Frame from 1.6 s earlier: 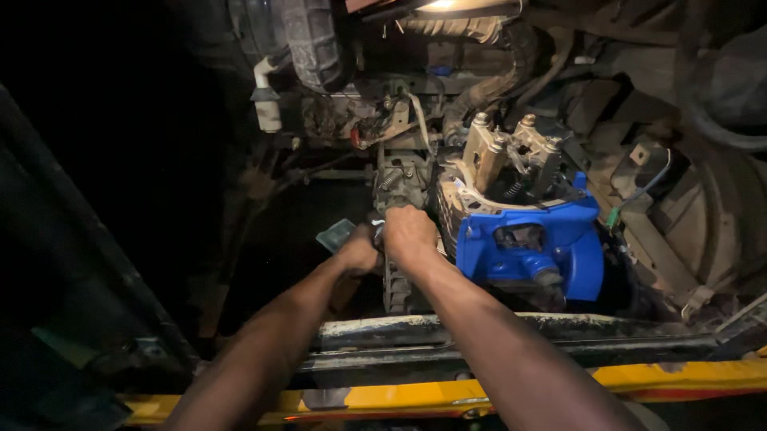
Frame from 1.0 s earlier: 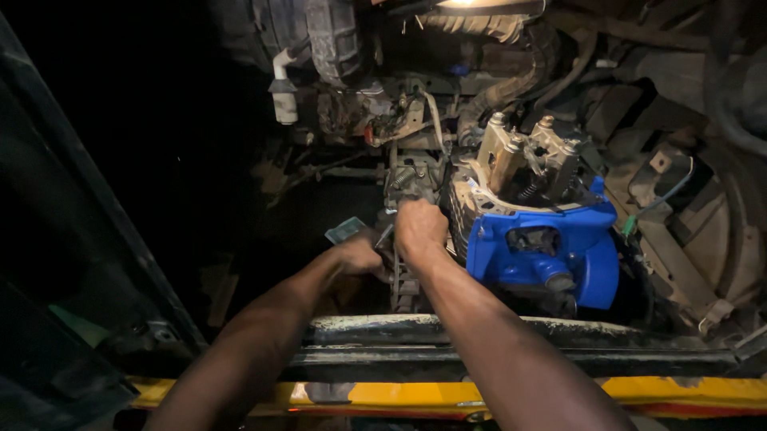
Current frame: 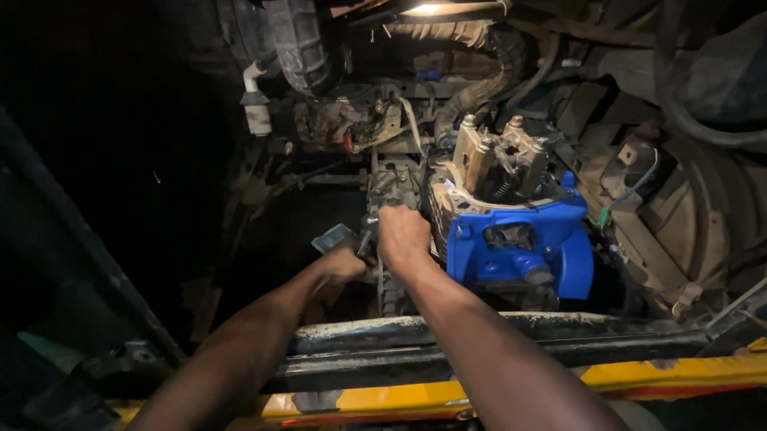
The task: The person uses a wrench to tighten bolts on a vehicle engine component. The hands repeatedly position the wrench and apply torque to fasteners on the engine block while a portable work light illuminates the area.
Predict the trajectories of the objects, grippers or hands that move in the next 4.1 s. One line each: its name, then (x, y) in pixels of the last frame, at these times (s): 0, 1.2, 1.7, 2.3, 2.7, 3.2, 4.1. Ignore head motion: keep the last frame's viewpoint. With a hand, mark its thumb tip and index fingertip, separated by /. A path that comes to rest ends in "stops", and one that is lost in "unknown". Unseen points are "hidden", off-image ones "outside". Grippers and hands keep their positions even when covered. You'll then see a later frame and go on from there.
L-shaped metal hex key: (364, 243) (364, 235) (362, 232) (351, 228) (354, 229) (354, 229) (363, 227)
left hand: (370, 271)/(378, 264) (373, 260)/(379, 255) (370, 258)/(373, 251) (371, 250)/(367, 239) (375, 257)/(370, 245) (371, 255)/(367, 249) (383, 254)/(375, 242)
right hand: (394, 232)/(391, 230) (391, 226)/(390, 228) (386, 226)/(386, 227) (377, 247)/(386, 234) stops

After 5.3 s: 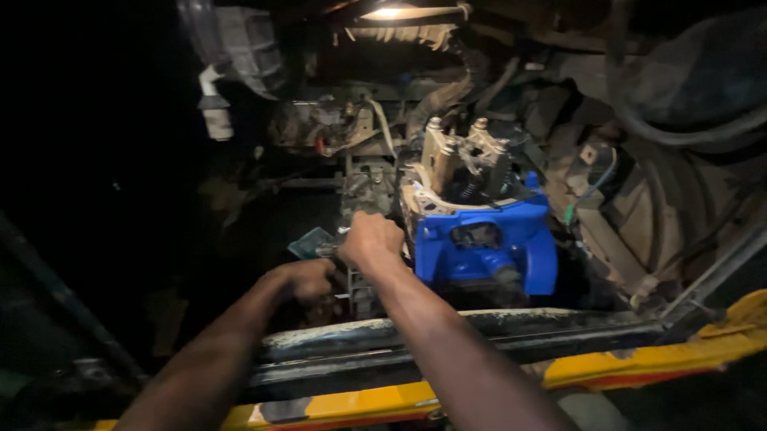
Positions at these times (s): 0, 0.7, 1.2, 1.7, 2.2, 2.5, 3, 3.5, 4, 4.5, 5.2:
L-shaped metal hex key: (338, 296) (333, 297) (331, 299) (337, 301) (331, 298) (326, 296) (319, 281) (339, 301) (339, 299) (341, 298) hidden
left hand: (326, 297)/(346, 296) (320, 300)/(343, 288) (324, 301)/(341, 291) (325, 306)/(345, 295) (330, 307)/(343, 289) (312, 304)/(308, 298) (328, 261)/(331, 278) (335, 306)/(349, 295) (337, 299)/(344, 290) (341, 303)/(352, 301) (332, 307)/(340, 309)

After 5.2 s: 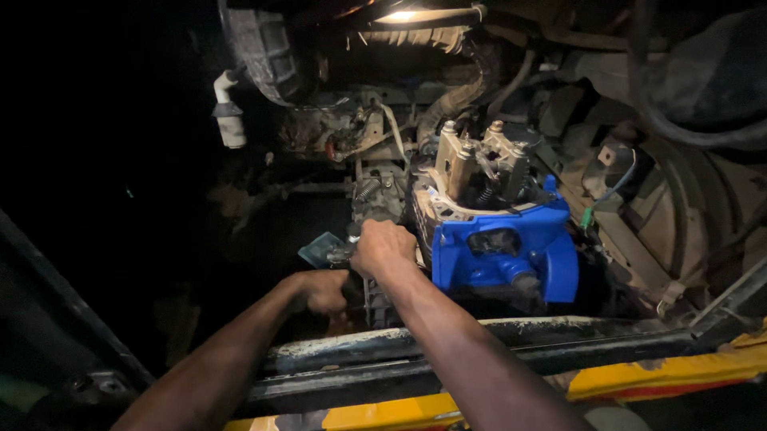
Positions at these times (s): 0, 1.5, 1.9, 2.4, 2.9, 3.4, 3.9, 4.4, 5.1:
left hand: (344, 313)/(352, 316) (340, 313)/(352, 296) (345, 306)/(359, 296) (342, 311)/(354, 293) (339, 307)/(353, 292) (347, 313)/(357, 293) (335, 306)/(333, 302) (348, 302)/(348, 299) (356, 295)/(357, 287)

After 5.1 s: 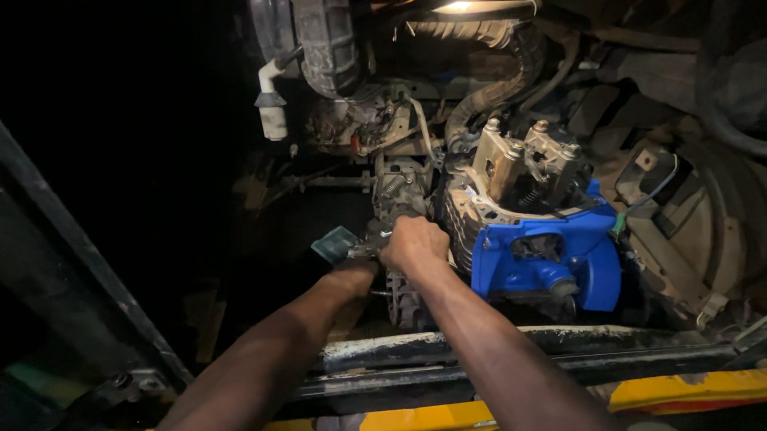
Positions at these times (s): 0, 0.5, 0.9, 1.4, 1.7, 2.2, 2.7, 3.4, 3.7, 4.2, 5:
silver combination wrench: (386, 235) (390, 228) (391, 227) (390, 227) (388, 226) (386, 227) (388, 226) (391, 227) (390, 227) (377, 195) (391, 238)
left hand: (371, 291)/(371, 283) (369, 295)/(371, 286) (371, 298)/(374, 290) (368, 305)/(374, 299) (366, 300)/(372, 292) (365, 300)/(374, 293) (367, 301)/(378, 294) (374, 292)/(377, 292) (373, 288)/(372, 288) (372, 288)/(374, 290) (371, 288)/(373, 280)
right hand: (387, 250)/(404, 240) (392, 248)/(407, 236) (396, 246)/(408, 236) (392, 245)/(406, 235) (394, 246)/(405, 236) (390, 246)/(403, 235) (390, 244)/(406, 235) (395, 246)/(408, 236) (394, 246)/(408, 237) (362, 204)/(376, 187) (401, 155)/(381, 178)

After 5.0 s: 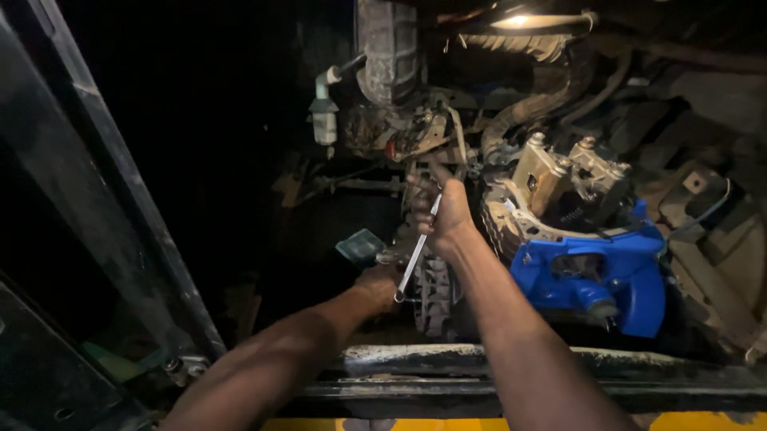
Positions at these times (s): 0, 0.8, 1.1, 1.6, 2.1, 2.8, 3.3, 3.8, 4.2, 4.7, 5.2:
silver combination wrench: (419, 245) (382, 253) (377, 255) (372, 318) (374, 310) (395, 251) (376, 252) (394, 249) (390, 253) (383, 263) (400, 249)
left hand: (394, 294)/(395, 286) (396, 294)/(396, 305) (404, 295)/(407, 305) (389, 300)/(395, 301) (387, 296)/(392, 295) (394, 300)/(397, 294) (395, 301)/(398, 294) (392, 299)/(395, 290) (388, 301)/(391, 292) (394, 292)/(396, 279) (390, 291)/(401, 265)
right hand: (436, 163)/(414, 185) (377, 194)/(370, 204) (359, 203)/(352, 211) (379, 329)/(362, 324) (396, 319)/(372, 307) (389, 246)/(392, 242) (374, 260)/(379, 254) (394, 251)/(402, 256) (382, 220)/(385, 223) (385, 272)/(387, 267) (411, 272)/(403, 257)

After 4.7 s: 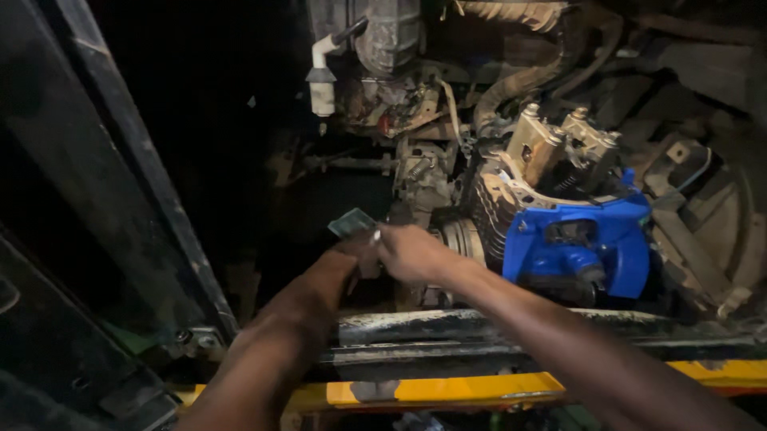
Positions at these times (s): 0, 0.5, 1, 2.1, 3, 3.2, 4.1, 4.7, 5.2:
silver combination wrench: (378, 238) (394, 224) (380, 223) (398, 240) (393, 208) (386, 208) (387, 233) (390, 213) (383, 196)
L-shaped metal hex key: (395, 269) (392, 265) (397, 267) (389, 247) (399, 251) (399, 251) hidden hidden (402, 243)
left hand: (388, 268)/(389, 255) (384, 267)/(394, 241) (395, 262)/(392, 257) (380, 251)/(371, 243) (378, 253)/(370, 243) (378, 251)/(372, 243) (380, 244)/(380, 241) (383, 247)/(384, 232) (378, 245)/(376, 235)
right hand: (380, 246)/(382, 242) (405, 246)/(396, 232) (370, 190)/(375, 195) (395, 247)/(403, 241) (384, 159)/(390, 158) (380, 174)/(380, 163) (395, 243)/(392, 232) (397, 223)/(394, 207) (374, 165)/(377, 159)

